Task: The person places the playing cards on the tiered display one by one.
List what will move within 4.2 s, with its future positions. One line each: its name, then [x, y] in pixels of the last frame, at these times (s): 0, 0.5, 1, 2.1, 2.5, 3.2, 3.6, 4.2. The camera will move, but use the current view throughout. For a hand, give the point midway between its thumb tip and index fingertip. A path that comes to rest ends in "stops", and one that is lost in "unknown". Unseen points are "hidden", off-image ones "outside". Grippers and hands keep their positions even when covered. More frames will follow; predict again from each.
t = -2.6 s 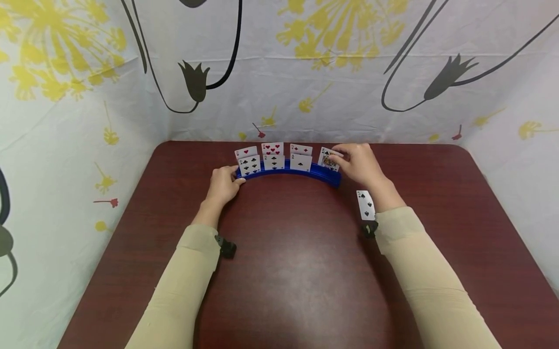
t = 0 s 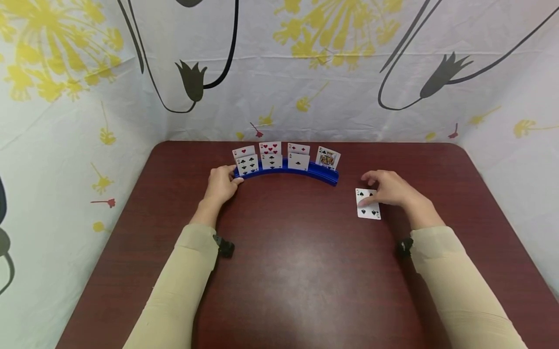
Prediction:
five of spades playing card: [368, 204] [368, 203] [367, 191] [355, 170] [352, 166] [340, 168] [333, 169] [327, 167]
right hand: [366, 193] [372, 200] [371, 188] [363, 165] [361, 162] [347, 165] [341, 164] [335, 164]

